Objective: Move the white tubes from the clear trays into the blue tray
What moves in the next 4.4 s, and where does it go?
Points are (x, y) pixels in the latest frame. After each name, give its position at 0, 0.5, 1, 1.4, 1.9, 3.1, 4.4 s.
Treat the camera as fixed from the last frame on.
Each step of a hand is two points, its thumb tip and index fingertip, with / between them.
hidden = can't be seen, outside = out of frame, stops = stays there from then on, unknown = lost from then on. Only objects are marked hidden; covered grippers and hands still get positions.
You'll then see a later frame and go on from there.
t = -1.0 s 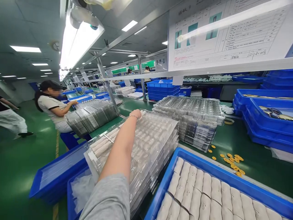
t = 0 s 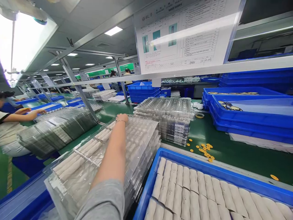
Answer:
left hand: (129, 117)/(126, 116) (136, 119)/(134, 115) (211, 147)/(204, 132) unknown

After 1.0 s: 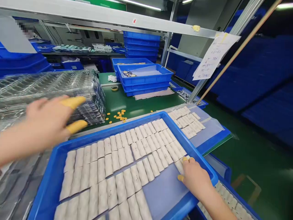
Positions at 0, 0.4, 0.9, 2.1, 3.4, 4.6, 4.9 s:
white quilted tube: (180, 167) (179, 171) (178, 181) outside outside outside outside
white quilted tube: hidden hidden (183, 175) outside outside (145, 219) (144, 214)
left hand: (82, 113)/(78, 100) (157, 199)/(165, 174) outside/(149, 185) outside/(130, 191) outside/(130, 188) outside/(130, 186) outside/(129, 185)
right hand: (183, 173)/(184, 166) (181, 176)/(180, 166) (176, 184)/(173, 175) (151, 217)/(141, 184) outside/(136, 186) outside/(141, 181) outside/(142, 175)

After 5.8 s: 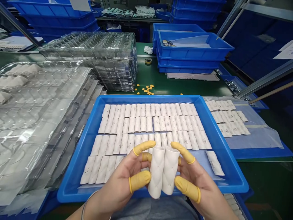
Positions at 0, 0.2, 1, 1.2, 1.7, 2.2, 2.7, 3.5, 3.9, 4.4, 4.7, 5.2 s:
white quilted tube: (157, 172) (156, 171) (156, 171) (157, 171) (158, 172) (158, 172) (157, 174) (153, 162) (154, 164) (157, 180) (156, 181) (158, 177)
white quilted tube: (170, 171) (170, 170) (170, 169) (171, 170) (171, 171) (172, 172) (175, 181) (191, 177) (170, 167) (170, 175) (169, 178) (172, 179)
left hand: (151, 172)/(154, 145) (155, 180)/(155, 143) (152, 176)/(155, 144) (152, 169)/(154, 142) (154, 173)/(156, 143) (156, 173)/(160, 143) (159, 180)/(164, 163) (155, 170)/(149, 160) (157, 173)/(155, 150) (157, 195)/(155, 150) (155, 193)/(157, 148) (152, 183)/(153, 147)
right hand: (177, 175)/(173, 144) (175, 174)/(172, 143) (179, 172)/(173, 141) (181, 172)/(175, 142) (182, 172)/(175, 142) (182, 169)/(175, 141) (167, 180)/(166, 166) (191, 180)/(202, 174) (175, 175)/(181, 157) (180, 177)/(176, 149) (180, 175)/(174, 147) (184, 194)/(174, 147)

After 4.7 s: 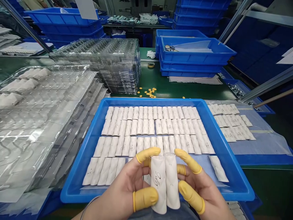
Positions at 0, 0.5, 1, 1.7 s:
left hand: (157, 195)/(160, 151) (154, 185)/(155, 150) (153, 188)/(154, 148) (153, 180)/(154, 149)
right hand: (182, 178)/(176, 150) (186, 197)/(176, 151) (184, 185)/(178, 150) (187, 182)/(180, 150)

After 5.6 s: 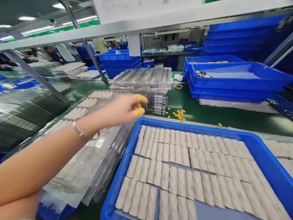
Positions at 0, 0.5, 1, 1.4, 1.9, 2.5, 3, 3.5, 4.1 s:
white quilted tube: (192, 210) outside outside outside outside outside outside outside outside
left hand: (141, 113)/(145, 105) outside outside outside outside outside outside/(223, 207) outside/(235, 218) outside

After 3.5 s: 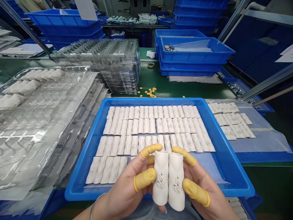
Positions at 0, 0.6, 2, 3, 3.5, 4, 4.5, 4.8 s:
white quilted tube: (176, 181) (176, 184) (179, 177) (180, 178) (179, 174) (179, 174) (178, 171) (172, 167)
white quilted tube: (161, 178) (161, 178) (168, 176) (173, 177) (169, 172) (169, 172) (168, 170) (161, 165)
left hand: (157, 168)/(162, 148) (162, 175)/(166, 152) (163, 176)/(164, 147) (168, 180)/(168, 150) (161, 167)/(164, 144) (162, 168)/(163, 143) (163, 171)/(165, 144) (168, 174)/(169, 154)
right hand: (187, 178)/(174, 148) (186, 181)/(175, 151) (189, 175)/(179, 147) (187, 177)/(180, 153) (188, 165)/(180, 146) (186, 166)/(180, 145) (188, 173)/(178, 145) (172, 177)/(173, 155)

